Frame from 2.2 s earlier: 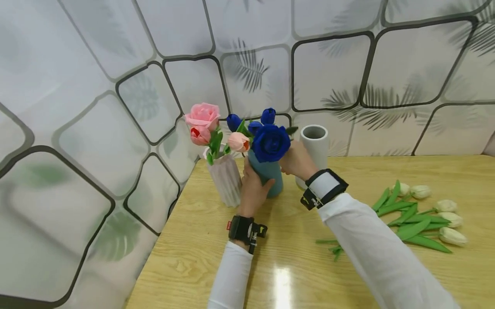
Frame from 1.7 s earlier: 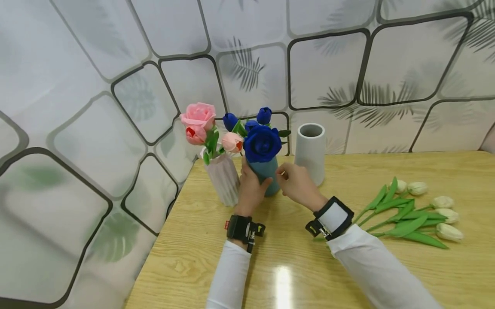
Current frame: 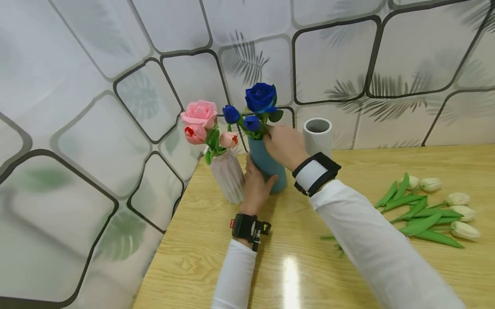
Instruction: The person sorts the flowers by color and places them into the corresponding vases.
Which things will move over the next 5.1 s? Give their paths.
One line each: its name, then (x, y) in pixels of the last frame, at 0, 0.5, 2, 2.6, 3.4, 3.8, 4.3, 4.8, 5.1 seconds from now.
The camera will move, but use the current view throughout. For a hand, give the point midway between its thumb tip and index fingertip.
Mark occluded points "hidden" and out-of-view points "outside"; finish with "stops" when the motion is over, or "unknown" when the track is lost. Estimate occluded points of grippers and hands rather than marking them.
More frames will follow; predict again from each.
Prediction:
large blue rose: (261, 101) (276, 125) stops
white tulip: (384, 201) (384, 201) (384, 201) (386, 204) (379, 191) (379, 190) (379, 188) (400, 166) (421, 155)
left hand: (262, 163) (262, 162) (280, 196) (288, 197) (290, 198) (290, 198) (292, 194) (298, 174) (303, 169)
right hand: (266, 134) (275, 148) (372, 215) (359, 217) (361, 190) (360, 188) (361, 187) (368, 173) (378, 159)

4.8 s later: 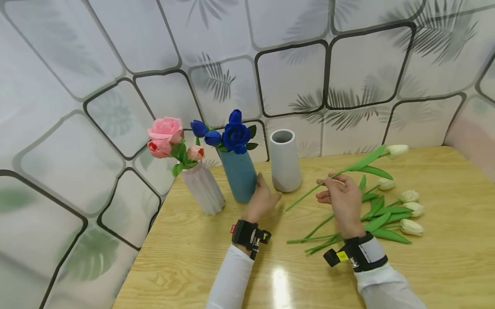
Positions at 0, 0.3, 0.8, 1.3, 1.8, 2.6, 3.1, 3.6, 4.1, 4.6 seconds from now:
white tulip: (353, 168) (366, 157) (359, 173) (350, 157) (319, 132) (281, 143) stops
white tulip: (363, 199) (363, 199) (363, 199) (363, 199) (363, 199) (363, 199) (363, 199) (363, 199) (348, 199) (338, 196)
left hand: (269, 181) (273, 176) (278, 176) (278, 173) stops
right hand: (327, 176) (331, 163) (322, 151) (308, 140) (292, 134) (302, 178) (339, 206) (331, 208) (334, 205) (330, 208)

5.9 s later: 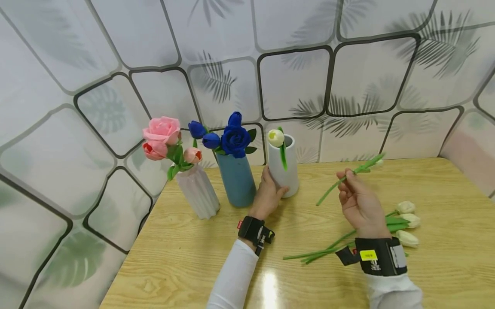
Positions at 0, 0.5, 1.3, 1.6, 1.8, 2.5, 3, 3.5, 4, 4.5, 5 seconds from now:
white tulip: (355, 172) (393, 171) (330, 174) (319, 161) (311, 140) (286, 129) (278, 138) (284, 138) stops
right hand: (347, 172) (349, 168) (299, 150) (293, 146) (292, 139) (286, 140) (284, 146) (288, 158) (301, 195) (316, 217) (326, 243)

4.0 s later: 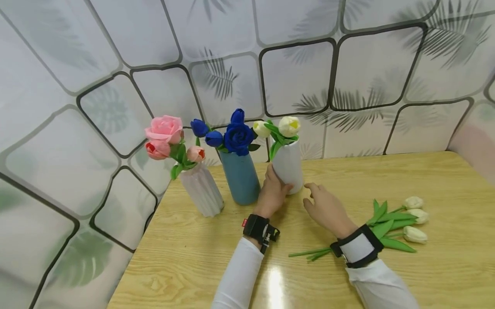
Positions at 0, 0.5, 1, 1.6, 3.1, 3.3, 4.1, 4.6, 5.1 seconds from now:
white tulip: (375, 221) (375, 221) (375, 221) (365, 215) (363, 209) (365, 207) (356, 186) (344, 152) (346, 140)
right hand: (305, 192) (321, 214) (332, 239) (326, 219) (327, 218) (330, 215) (331, 187) (332, 180) (338, 172)

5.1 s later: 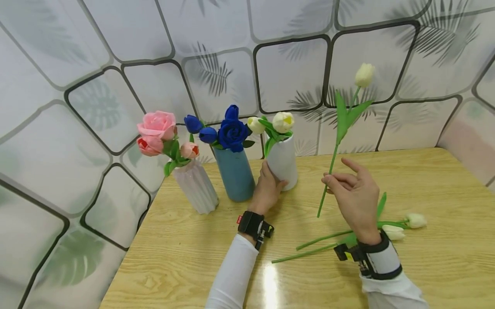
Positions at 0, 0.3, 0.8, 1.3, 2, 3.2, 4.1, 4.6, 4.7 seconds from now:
white tulip: (340, 137) (338, 142) (337, 140) (344, 141) (368, 166) (315, 127) (290, 123) stops
right hand: (332, 168) (325, 172) (321, 176) (320, 179) (318, 179) (293, 138) (298, 168) (321, 221) (324, 225)

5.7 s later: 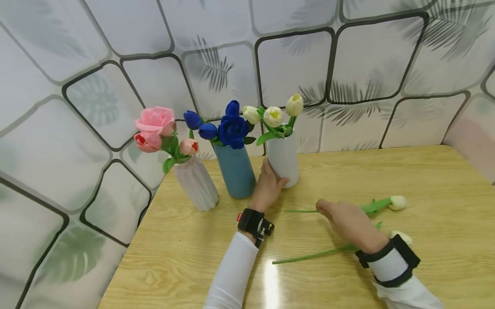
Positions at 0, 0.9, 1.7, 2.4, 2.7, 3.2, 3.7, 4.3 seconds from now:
white tulip: (360, 209) (345, 204) (341, 202) (352, 207) (357, 243) (339, 256) (342, 188) (302, 111)
right hand: (317, 214) (323, 203) (317, 201) (305, 203) (302, 210) (311, 193) (309, 146) (294, 127)

